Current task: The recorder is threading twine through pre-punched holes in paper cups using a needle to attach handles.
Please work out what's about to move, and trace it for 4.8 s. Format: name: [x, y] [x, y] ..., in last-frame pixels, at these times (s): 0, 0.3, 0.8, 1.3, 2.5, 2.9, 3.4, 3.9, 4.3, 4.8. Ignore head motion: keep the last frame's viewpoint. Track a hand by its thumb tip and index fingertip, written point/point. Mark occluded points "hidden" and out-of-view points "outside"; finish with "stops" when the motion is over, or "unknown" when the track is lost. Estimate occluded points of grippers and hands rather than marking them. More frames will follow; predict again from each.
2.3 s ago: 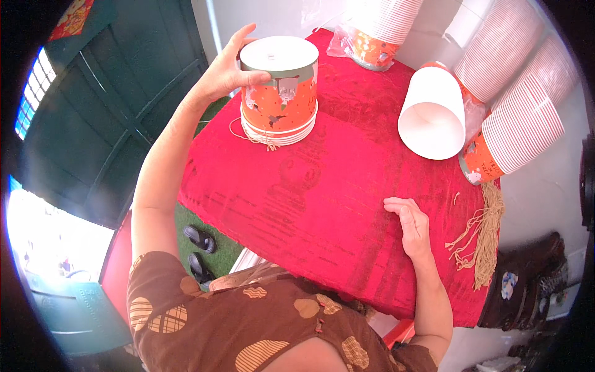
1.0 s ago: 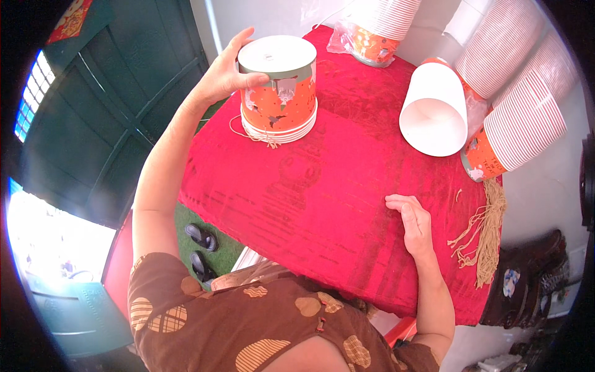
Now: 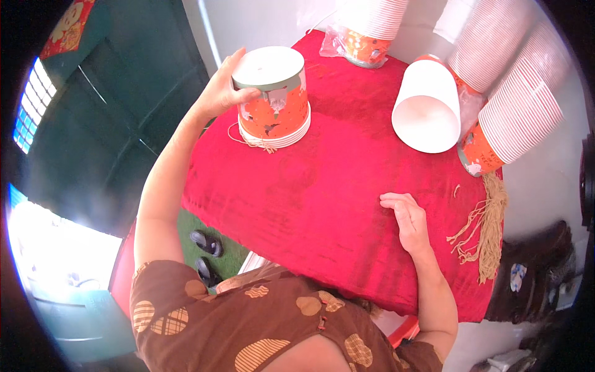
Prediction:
orange patterned paper cup: [426, 122] [426, 122] [426, 122] [426, 122] [419, 123] [414, 126] [425, 148] [389, 135] [378, 142] [378, 142]
left hand: [261, 94]/[242, 51] [254, 86]/[233, 38] [369, 109]/[367, 107] [386, 119]/[378, 120] [383, 120]/[380, 126] [380, 129]/[381, 128] [387, 153]/[377, 158] [337, 122]/[339, 136] [323, 132]/[322, 161] [338, 188]/[328, 211]
right hand: [398, 203]/[386, 204] [394, 203]/[383, 204] [390, 202]/[387, 198] [433, 159]/[438, 159] [433, 152]/[431, 153] [428, 153]/[428, 157] [441, 176]/[440, 165] [458, 214]/[457, 209] [478, 223]/[477, 221] [480, 214]/[480, 210]

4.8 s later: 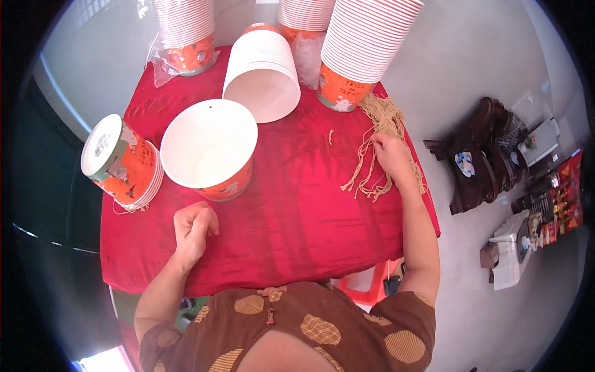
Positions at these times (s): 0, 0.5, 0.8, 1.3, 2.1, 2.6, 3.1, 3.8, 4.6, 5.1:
strand of tan twine: hidden hidden [354, 158] [349, 145] [319, 158] [305, 171] [303, 179] [305, 184] stops
left hand: [204, 210]/[211, 232] [212, 209]/[216, 231] [216, 210]/[218, 231] [223, 212]/[221, 232] [251, 213]/[253, 202] [268, 223]/[254, 210] [256, 211]/[251, 213] [251, 208]/[253, 218] [252, 218]/[251, 220] [252, 220]/[248, 219]
right hand: [376, 142]/[374, 138] [373, 128]/[371, 127] [356, 141]/[359, 139] [312, 171]/[319, 169] [280, 183]/[268, 166] [278, 195]/[262, 176] [267, 211]/[262, 196] [268, 215]/[271, 214] stops

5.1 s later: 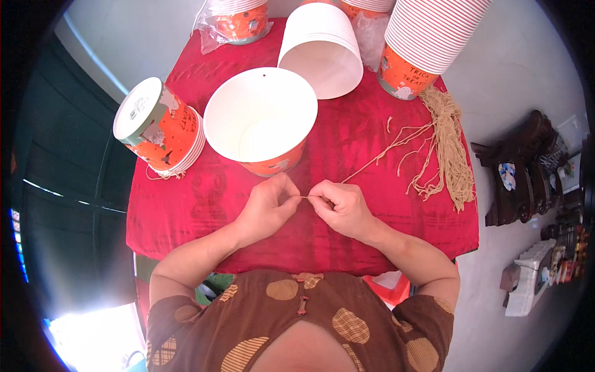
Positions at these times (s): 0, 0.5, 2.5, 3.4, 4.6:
orange patterned paper cup: [261, 121] [261, 121] [280, 128] [269, 119] [262, 127]
strand of tan twine: [358, 172] [368, 165] [383, 162] [371, 168] [372, 164]
left hand: [297, 200]/[293, 198] [207, 172]/[209, 169] [287, 189]/[292, 189] [272, 186]/[280, 175] [287, 164]/[286, 161]
right hand: [314, 200]/[317, 199] [317, 190]/[321, 188] [335, 178]/[339, 183] [305, 158]/[305, 167] [307, 165]/[313, 174]

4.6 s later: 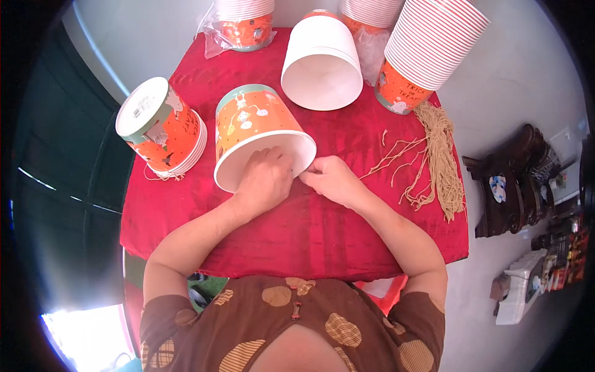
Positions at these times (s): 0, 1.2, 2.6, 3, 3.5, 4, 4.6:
orange patterned paper cup: [261, 135] [274, 131] stops
strand of tan twine: [366, 175] [366, 178] [353, 180] [345, 185] [344, 183] [363, 176] [351, 179]
left hand: [285, 172]/[284, 169] [290, 168]/[286, 172] [301, 180]/[297, 174] stops
right hand: [303, 174]/[309, 183] [318, 178]/[307, 155] [306, 197]/[305, 194] [348, 325]/[351, 313] outside/[326, 356] [303, 187]/[314, 182] [300, 191]/[306, 187]

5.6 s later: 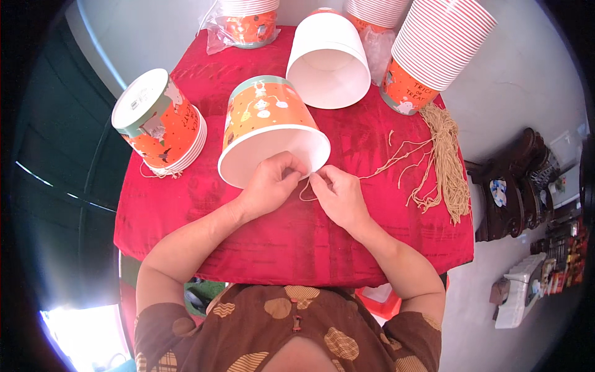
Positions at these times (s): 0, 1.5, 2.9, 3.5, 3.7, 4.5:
orange patterned paper cup: [271, 129] [278, 127] [283, 126] [278, 125] stops
left hand: [297, 175]/[300, 173] [301, 180]/[299, 176] [302, 177]/[300, 168] [297, 167]/[302, 153] [296, 166]/[303, 153] [280, 169]/[283, 166]
right hand: [313, 178]/[317, 182] [315, 177]/[314, 164] [317, 174]/[318, 172] [313, 177]/[313, 169] [306, 178]/[311, 170] [308, 175]/[310, 174]

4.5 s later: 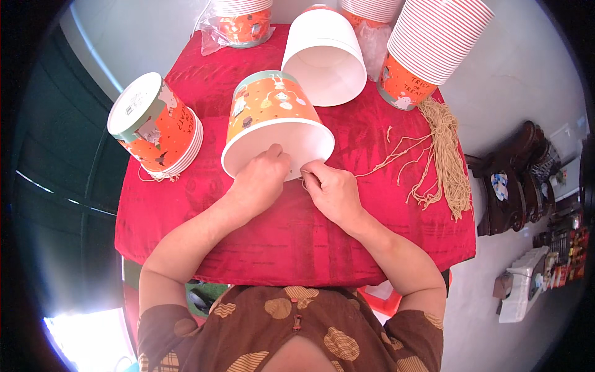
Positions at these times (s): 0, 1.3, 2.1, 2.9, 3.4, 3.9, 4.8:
strand of tan twine: [361, 175] [369, 173] [345, 191] [320, 216] stops
left hand: [277, 169]/[281, 166] [303, 163]/[300, 170] [306, 176]/[302, 172] [304, 174]/[299, 172] [303, 168]/[298, 170] [302, 167]/[297, 168] [299, 175]/[296, 173]
right hand: [306, 175]/[307, 173] [317, 164]/[316, 164] [299, 230]/[303, 226] [319, 168]/[317, 159] [314, 170]/[316, 165] [310, 175]/[314, 172] [315, 165]/[311, 157]

